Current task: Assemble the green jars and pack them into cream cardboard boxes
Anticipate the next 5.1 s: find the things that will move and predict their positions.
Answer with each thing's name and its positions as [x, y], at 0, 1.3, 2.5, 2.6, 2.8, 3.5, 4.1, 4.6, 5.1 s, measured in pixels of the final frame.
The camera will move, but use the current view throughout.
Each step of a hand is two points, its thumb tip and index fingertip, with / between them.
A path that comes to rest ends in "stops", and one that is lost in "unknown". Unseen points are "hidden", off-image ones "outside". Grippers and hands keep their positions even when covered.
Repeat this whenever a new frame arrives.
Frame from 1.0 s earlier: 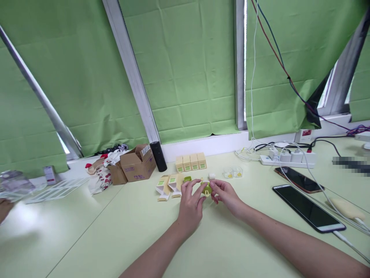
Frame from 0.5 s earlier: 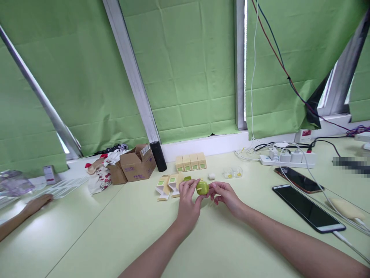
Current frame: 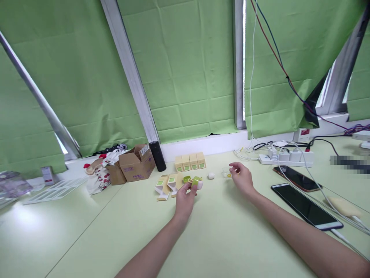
clear jar base with yellow label: [234, 171] [236, 164] [206, 187] [205, 189] [204, 191] [203, 191] [203, 192] [203, 191] [203, 194]
right hand: [230, 168]/[229, 166] [233, 164]/[236, 160] [209, 188]/[210, 178] [207, 192]/[208, 179] [206, 193]/[207, 180] [206, 192]/[208, 180] [207, 194]/[207, 180] stops

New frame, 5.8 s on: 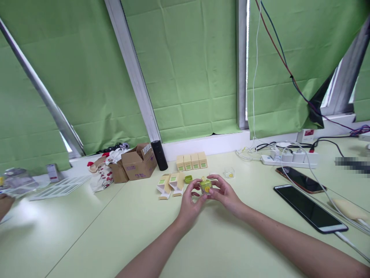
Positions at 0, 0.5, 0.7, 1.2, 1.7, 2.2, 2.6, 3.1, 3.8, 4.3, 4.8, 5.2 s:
green jar lid with white insert: [206, 185] [206, 184] [205, 182] [209, 181] [207, 183] [205, 185] [203, 187] [206, 195] stops
clear jar base with yellow label: [206, 190] [207, 188] [210, 183] [211, 186] [211, 185] [207, 189] [206, 191] [207, 202] stops
cream cardboard box with green label: [164, 186] [164, 186] [164, 186] [164, 186] [164, 186] [164, 186] [164, 186] [164, 186] [164, 186] [165, 181] [164, 181] [166, 167]
left hand: [208, 194]/[202, 182] [208, 192]/[200, 179] [206, 192]/[199, 179] [206, 192]/[201, 181] [205, 190]/[200, 180] [208, 193]/[200, 179] [206, 194]/[201, 182] [209, 204]/[208, 193] [181, 179]/[179, 174] [167, 184]/[161, 175] [164, 184]/[160, 176] [164, 177]/[161, 166]
right hand: [209, 190]/[208, 180] [211, 187]/[207, 179] [214, 183]/[209, 176] [216, 184]/[211, 177] [215, 184]/[211, 176] [209, 192]/[213, 174] [215, 196]/[211, 176] [217, 188]/[215, 182] [217, 188]/[215, 183] [216, 187]/[215, 183] [216, 187]/[215, 183] [217, 182]/[215, 179]

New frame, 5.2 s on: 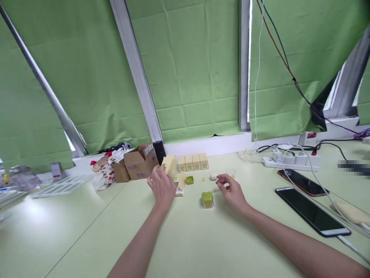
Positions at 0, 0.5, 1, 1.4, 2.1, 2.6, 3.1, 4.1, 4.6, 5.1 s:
cream cardboard box with green label: [168, 167] [203, 176] [211, 177] [204, 193] [197, 191] [195, 181] [199, 180] [203, 184] stops
left hand: [166, 177]/[163, 166] [197, 190]/[203, 185] [200, 194]/[198, 181] [200, 195]/[198, 182] [203, 197]/[194, 183] [193, 184]/[188, 173] [195, 183]/[188, 177] [202, 193]/[199, 180] stops
right hand: [218, 183]/[217, 180] [207, 192]/[206, 181] [212, 186]/[214, 174] [219, 192]/[211, 182] [219, 190]/[216, 177] [218, 190]/[214, 177] [217, 193]/[211, 180] [215, 191]/[209, 180] stops

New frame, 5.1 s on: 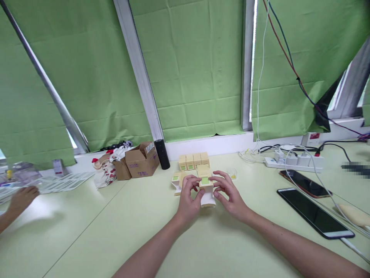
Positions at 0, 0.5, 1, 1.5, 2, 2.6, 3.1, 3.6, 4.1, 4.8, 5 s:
cream cardboard box with green label: [206, 184] [209, 185] [211, 187] [207, 183] [205, 181] [204, 180] [205, 180] [205, 179] [204, 179] [198, 176] [197, 176]
left hand: [202, 189]/[201, 181] [205, 191]/[205, 180] [214, 204]/[205, 177] [206, 193]/[202, 178] [203, 190]/[200, 180] [202, 190]/[199, 181] [203, 190]/[200, 182] [206, 191]/[200, 182] [206, 191]/[200, 182] [200, 185]/[193, 175] [198, 183]/[191, 175]
right hand: [215, 191]/[210, 181] [214, 187]/[211, 180] [215, 184]/[213, 179] [215, 187]/[210, 181] [215, 190]/[210, 183] [214, 194]/[209, 185] [212, 194]/[210, 184] [213, 191]/[209, 185] [213, 190]/[209, 184] [211, 202]/[204, 184] [212, 204]/[202, 189]

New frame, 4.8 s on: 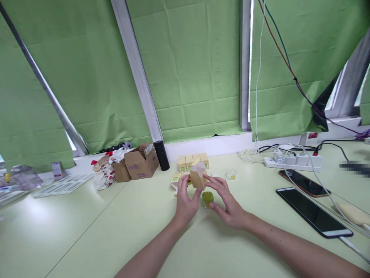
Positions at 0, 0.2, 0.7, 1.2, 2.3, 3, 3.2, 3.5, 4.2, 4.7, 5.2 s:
green jar lid with white insert: [208, 197] [208, 197] [209, 194] [215, 187] [216, 187] [219, 174] [216, 171] [210, 180] [211, 186] [211, 192] [210, 195]
clear jar base with yellow label: [208, 204] [208, 204] [210, 201] [216, 193] [216, 194] [219, 179] [215, 177] [210, 186] [211, 193] hidden hidden
cream cardboard box with green label: [198, 177] [196, 177] [195, 183] [202, 194] [204, 193] [206, 194] [208, 196] [211, 200] stops
left hand: [200, 186]/[193, 176] [198, 184]/[191, 176] [195, 188]/[190, 179] [203, 198]/[199, 185] [195, 193]/[198, 181] [197, 196]/[199, 182] [200, 197]/[202, 183] [203, 198]/[204, 184] stops
right hand: [211, 203]/[204, 185] [211, 205]/[202, 190] [214, 201]/[208, 194] [219, 194]/[215, 186] [220, 193]/[215, 186] [221, 179]/[220, 172] [220, 178]/[218, 169] [214, 187]/[209, 177] [217, 192]/[211, 185] [215, 198]/[211, 193] [214, 191]/[212, 195]

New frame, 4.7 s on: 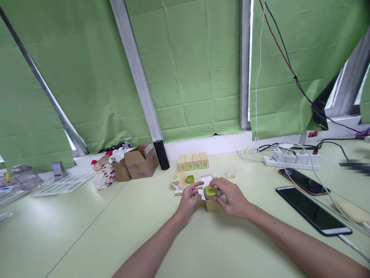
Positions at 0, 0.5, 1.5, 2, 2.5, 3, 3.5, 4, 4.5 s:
left hand: [203, 197]/[205, 183] [203, 197]/[205, 184] [203, 197]/[205, 183] [200, 193]/[202, 183] [198, 190]/[202, 184] [203, 191]/[202, 184] [206, 189]/[201, 185] stops
right hand: [214, 197]/[210, 192] [213, 190]/[211, 194] [213, 193]/[209, 197] [218, 186]/[212, 186] [220, 187]/[214, 179] [219, 189]/[216, 180] stops

